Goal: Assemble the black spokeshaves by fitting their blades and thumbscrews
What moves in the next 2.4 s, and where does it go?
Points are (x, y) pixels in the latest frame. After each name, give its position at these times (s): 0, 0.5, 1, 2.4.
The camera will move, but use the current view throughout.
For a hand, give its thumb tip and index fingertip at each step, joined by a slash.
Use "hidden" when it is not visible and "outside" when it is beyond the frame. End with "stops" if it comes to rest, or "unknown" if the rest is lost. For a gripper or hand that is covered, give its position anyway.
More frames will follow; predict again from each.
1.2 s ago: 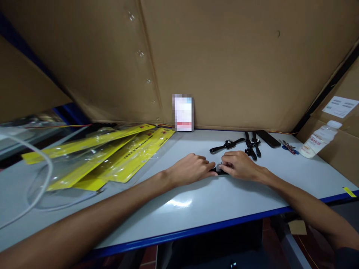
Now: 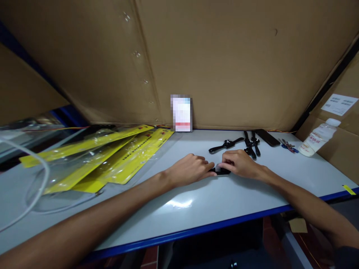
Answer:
right hand: (219, 165)/(224, 169) (221, 158)/(231, 167) (222, 156)/(229, 166) (220, 167)/(220, 168)

